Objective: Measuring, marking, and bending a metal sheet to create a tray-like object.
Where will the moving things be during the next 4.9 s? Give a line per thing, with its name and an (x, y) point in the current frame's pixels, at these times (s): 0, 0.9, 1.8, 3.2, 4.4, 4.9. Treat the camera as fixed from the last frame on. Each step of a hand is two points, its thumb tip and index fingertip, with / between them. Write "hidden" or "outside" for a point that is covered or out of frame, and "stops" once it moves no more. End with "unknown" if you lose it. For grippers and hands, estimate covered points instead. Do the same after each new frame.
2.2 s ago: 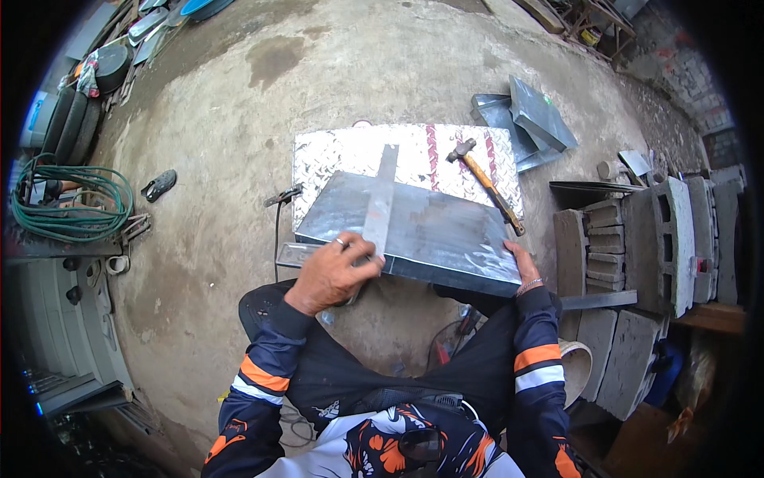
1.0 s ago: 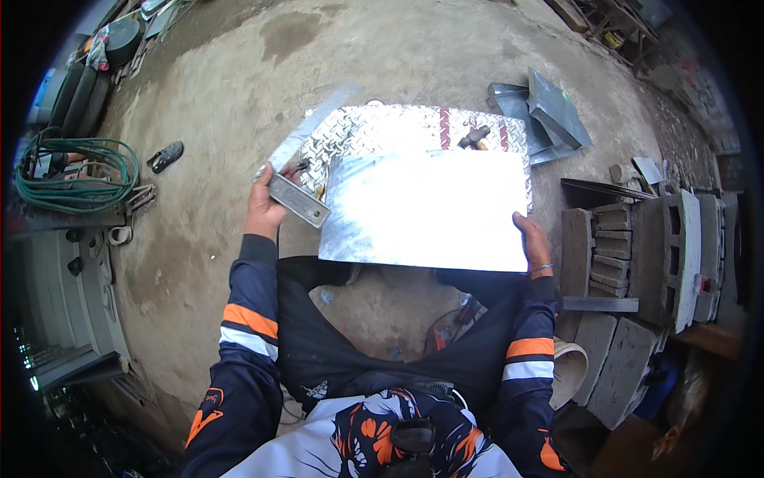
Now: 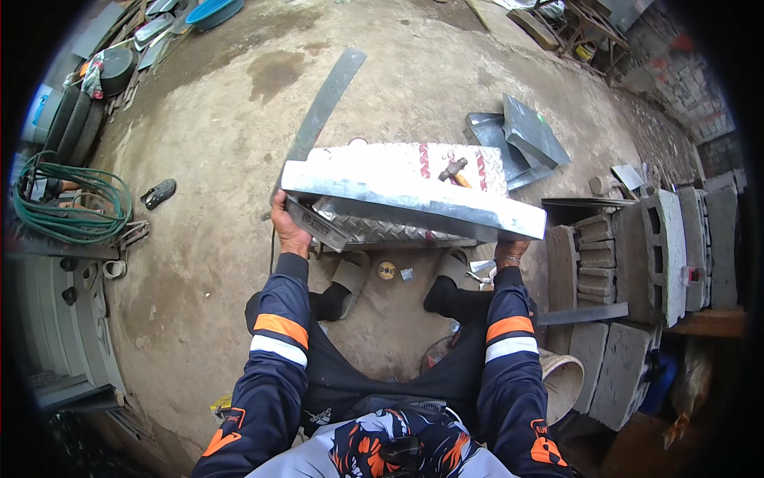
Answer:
folded galvanized metal sheet: (412, 203) (411, 206) (419, 220) stops
steel try square: (310, 127) (305, 157) (401, 171) (406, 164) stops
left hand: (285, 187)/(300, 177) (279, 197)/(288, 192) (359, 260)/(391, 222) (370, 268)/(402, 219) (373, 266)/(408, 238) (377, 262)/(410, 238)
right hand: (527, 220)/(525, 209) (474, 189)/(480, 171) (483, 214)/(485, 198) (481, 224)/(485, 206) stops

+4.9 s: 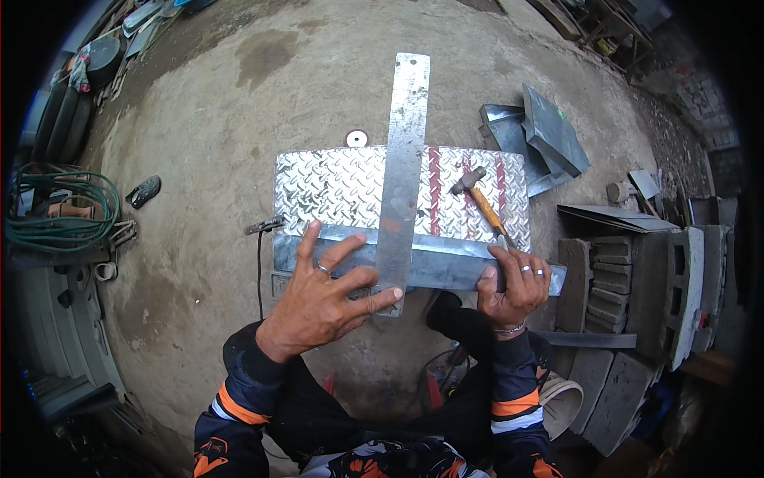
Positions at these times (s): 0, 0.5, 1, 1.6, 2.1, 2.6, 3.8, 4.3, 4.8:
left hand: (363, 315)/(403, 297) (356, 311)/(393, 283) (361, 307)/(397, 285) (362, 307)/(398, 288) stops

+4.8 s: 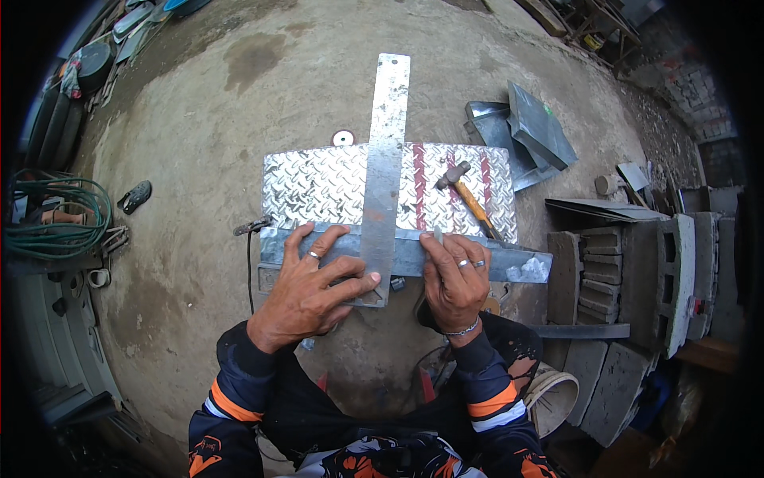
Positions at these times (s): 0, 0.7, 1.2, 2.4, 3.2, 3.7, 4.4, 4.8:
folded galvanized metal sheet: (407, 252) (402, 252) (403, 253) (401, 253) (401, 256) (412, 252) (402, 268) (387, 250)
steel try square: (382, 189) (384, 190) (387, 191) (387, 191) (386, 193) (386, 202) (330, 209) (379, 278)
small marking scribe: hidden (413, 252) (402, 244) (404, 243) (424, 331) hidden hidden hidden
left hand: (343, 308)/(379, 282) (346, 308)/(378, 282) (350, 308)/(378, 283) (349, 307)/(378, 283) (351, 305)/(379, 280) (355, 301)/(382, 278) (223, 288)/(221, 259) (280, 318)/(288, 310)
right hand: (434, 260)/(429, 236) (418, 267)/(426, 249) (404, 258)/(410, 247) (404, 254)/(412, 246) (441, 330)/(443, 328) (485, 231)/(477, 219) (482, 255)/(476, 242) (482, 258)/(486, 246)

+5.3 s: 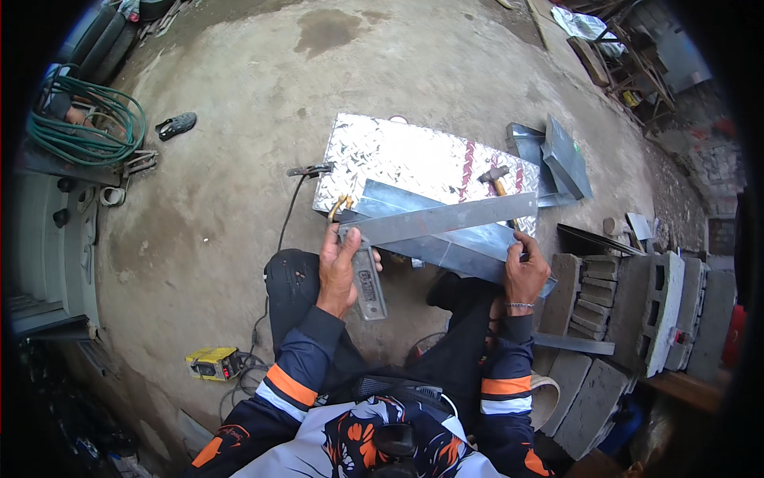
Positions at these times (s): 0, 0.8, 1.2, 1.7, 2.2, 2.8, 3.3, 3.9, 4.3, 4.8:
folded galvanized metal sheet: (446, 243) (462, 263) (446, 242) (446, 246) (450, 251) (441, 253) (443, 251) (449, 249) (449, 247) (441, 252)
steel try square: (436, 220) (446, 249) (441, 257) (444, 264) (441, 272) stops
left hand: (355, 230)/(356, 230) (385, 246)/(380, 234) (379, 255)/(368, 233) (386, 256)/(378, 241) (381, 257)/(375, 246) (386, 255)/(381, 250) (387, 256)/(383, 247) (380, 255)/(376, 248) (382, 254)/(377, 249) (385, 256)/(382, 249)
right hand: (521, 245)/(519, 236) (544, 236)/(543, 240) (543, 243)/(541, 245) (547, 249)/(545, 252) (543, 261)/(543, 252) (547, 257)/(545, 250) (550, 256)/(548, 250) (543, 258)/(539, 254) stops

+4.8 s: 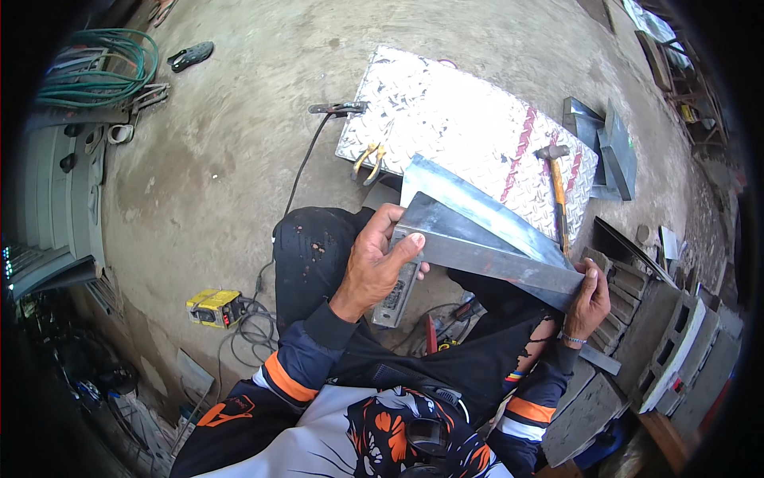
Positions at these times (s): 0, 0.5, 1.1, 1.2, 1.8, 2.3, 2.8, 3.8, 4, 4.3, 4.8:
folded galvanized metal sheet: (486, 237) (485, 237) (498, 235) stops
small marking scribe: hidden hidden hidden hidden hidden hidden hidden (541, 252) (541, 251) (611, 264) hidden
left hand: (421, 236)/(418, 225) (421, 234)/(418, 225) (417, 232)/(414, 221) (417, 232)/(414, 220) (424, 230)/(415, 216) (430, 231)/(417, 221) (429, 231)/(416, 221) (426, 229)/(417, 213) stops
right hand: (594, 270)/(589, 260) (594, 268)/(587, 260) (589, 266)/(583, 258) (589, 266)/(584, 258) (588, 265)/(583, 258) (589, 265)/(586, 255) (561, 264)/(581, 243) (533, 259)/(540, 245) (534, 259)/(539, 245) (602, 265)/(607, 250) (569, 290)/(581, 277)

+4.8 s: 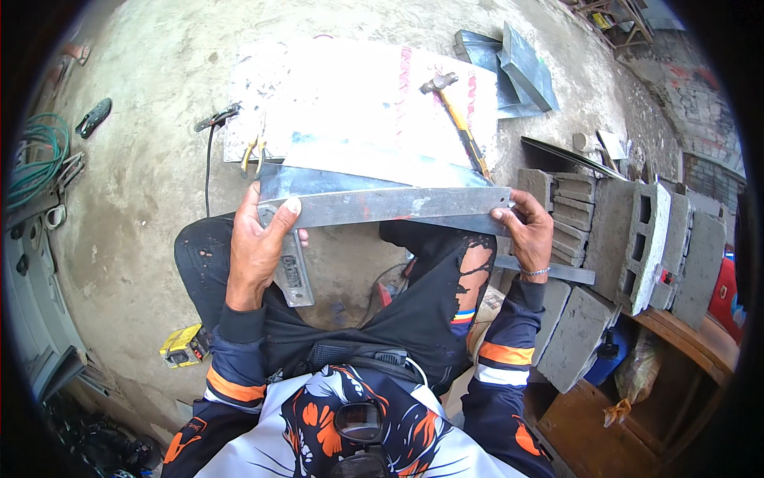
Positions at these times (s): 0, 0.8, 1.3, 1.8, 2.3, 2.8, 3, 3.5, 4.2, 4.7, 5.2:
folded galvanized metal sheet: (384, 180) (385, 180) (386, 179) (384, 179) (384, 180) (385, 179) (385, 177) (385, 179) (354, 183) (368, 185) (372, 193)
steel try square: (380, 204) (380, 202) (379, 201) (380, 201) (380, 202) (380, 201) (379, 201) (380, 201) (330, 206) (305, 260) (300, 266)
small marking scribe: hidden hidden hidden hidden hidden hidden hidden hidden (298, 198) (261, 201) hidden
right hand: (493, 212)/(503, 195) (495, 206)/(500, 196) (496, 206)/(500, 195) (502, 207)/(509, 188) (494, 209)/(500, 199) (492, 208)/(500, 200) (493, 209)/(500, 201) (499, 209)/(506, 190) (326, 193)/(317, 181) (285, 204)/(276, 196) (286, 207)/(271, 200)

